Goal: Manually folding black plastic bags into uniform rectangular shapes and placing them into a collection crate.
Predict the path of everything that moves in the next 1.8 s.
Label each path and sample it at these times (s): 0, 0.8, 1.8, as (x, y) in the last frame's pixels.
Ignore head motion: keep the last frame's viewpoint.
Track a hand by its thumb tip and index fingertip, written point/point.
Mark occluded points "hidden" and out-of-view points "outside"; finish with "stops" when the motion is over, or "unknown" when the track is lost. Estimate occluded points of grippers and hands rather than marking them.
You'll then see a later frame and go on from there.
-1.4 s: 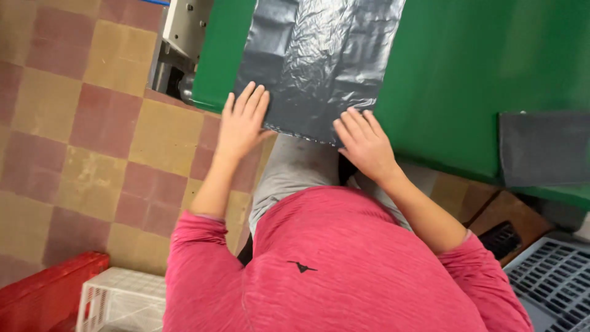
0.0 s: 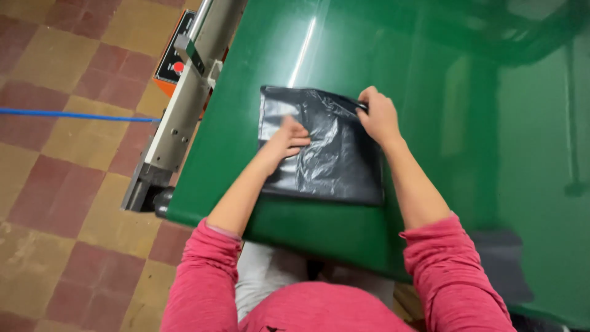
black plastic bag: (322, 145) (310, 179) (339, 180)
left hand: (288, 117)/(301, 124) (253, 207)/(249, 204) (331, 172)/(318, 164)
right hand: (357, 114)/(364, 104) (295, 226)/(286, 206) (349, 192)/(352, 184)

